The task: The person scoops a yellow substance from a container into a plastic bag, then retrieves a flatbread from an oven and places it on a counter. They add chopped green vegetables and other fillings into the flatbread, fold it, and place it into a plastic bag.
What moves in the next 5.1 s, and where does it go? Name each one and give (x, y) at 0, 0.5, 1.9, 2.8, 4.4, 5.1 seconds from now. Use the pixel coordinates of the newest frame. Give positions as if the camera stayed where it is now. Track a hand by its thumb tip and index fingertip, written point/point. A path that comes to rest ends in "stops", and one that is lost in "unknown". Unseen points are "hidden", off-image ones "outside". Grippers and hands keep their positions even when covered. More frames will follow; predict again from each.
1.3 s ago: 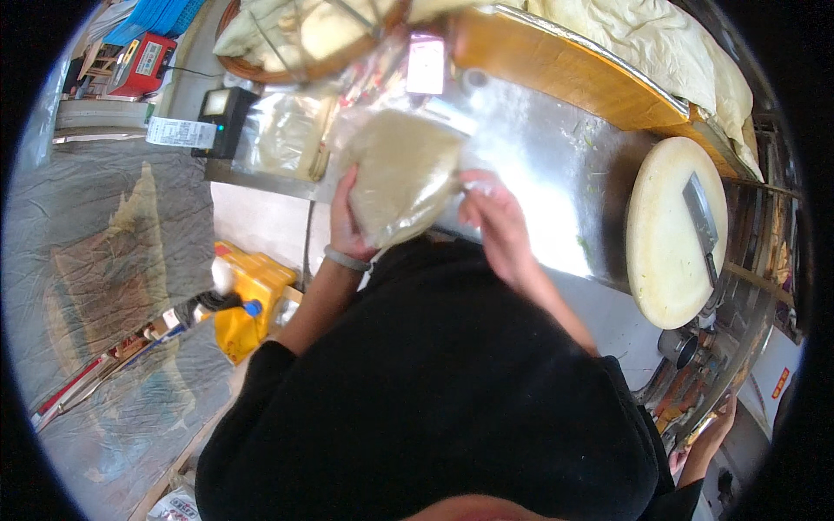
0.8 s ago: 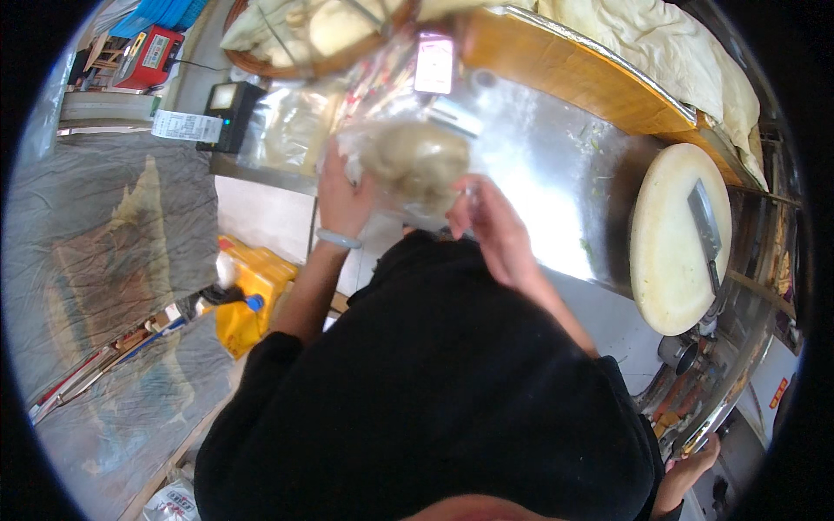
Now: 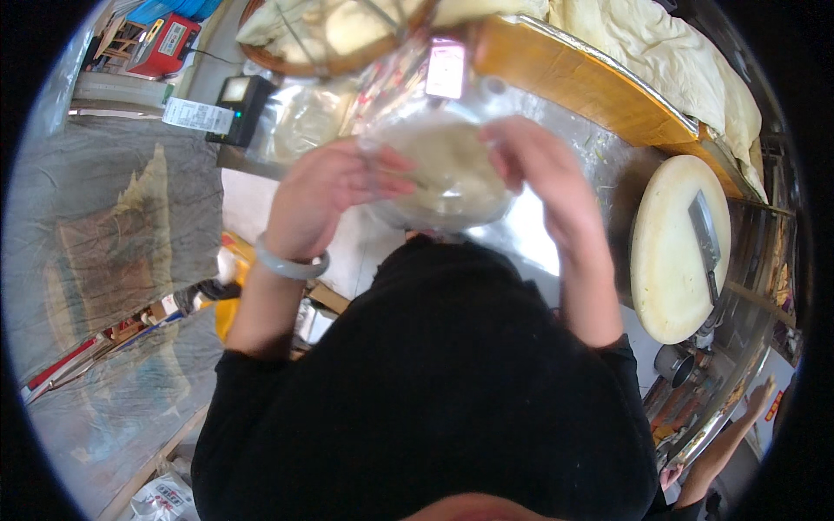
clear plastic bag with flatbread: (443, 173) (465, 211) (462, 175) (443, 189) (388, 145) (388, 145)
black and white stapler: (465, 121) (465, 121) (465, 121) (465, 121) (495, 199) (266, 276)
white paper receipt: (198, 116) (198, 116) (198, 116) (198, 116) (198, 131) (168, 243)
left hand: (363, 158)/(390, 162) (455, 187)/(459, 173) (453, 199)/(444, 198) (380, 208)/(376, 203) (249, 139)/(257, 135) (276, 183)/(288, 173)
right hand: (505, 131)/(480, 143) (481, 167)/(458, 170) (459, 196)/(448, 180) (452, 183)/(434, 194) (492, 188)/(488, 180) (264, 280)/(285, 248)

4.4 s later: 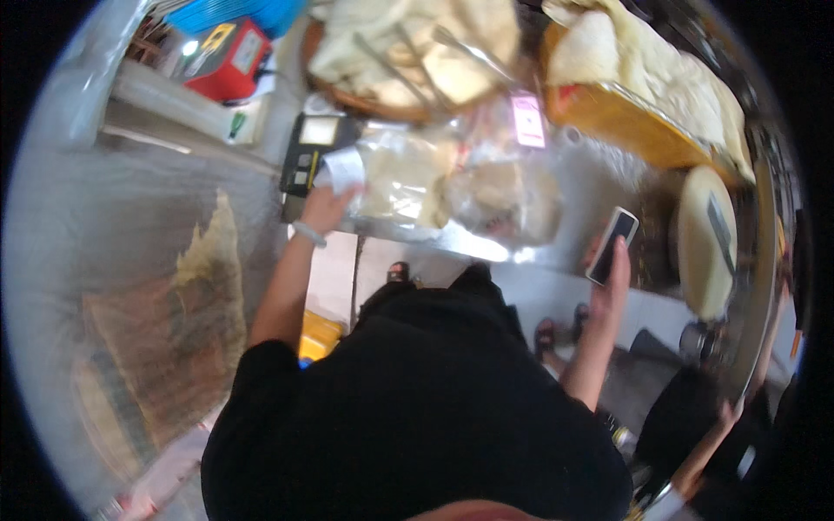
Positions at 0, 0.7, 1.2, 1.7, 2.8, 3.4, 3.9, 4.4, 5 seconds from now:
clear plastic bag with flatbread: (503, 201) (503, 201) (503, 201) (503, 201) (517, 206) (515, 208) (527, 215) (527, 207) (523, 204)
black and white stapler: (611, 246) (461, 339) (522, 331) (548, 290) (583, 215) stops
white paper receipt: (344, 171) (444, 332) (493, 328) (495, 287) (596, 256) (596, 256) (596, 256) (596, 256) hidden
left hand: (349, 186)/(352, 182) (459, 243)/(466, 232) (477, 225)/(484, 213) (464, 226)/(469, 218) (517, 202)/(515, 197) (500, 182)/(492, 178) (526, 205)/(524, 183) (422, 177)/(415, 158) (502, 216)/(502, 196)
right hand: (618, 240)/(605, 232) (447, 348)/(457, 311) (551, 320)/(518, 306) (560, 268)/(552, 269) (529, 201)/(526, 190) (533, 214)/(534, 199) (543, 207)/(548, 183) (608, 228)/(612, 227) (552, 228)/(553, 224)

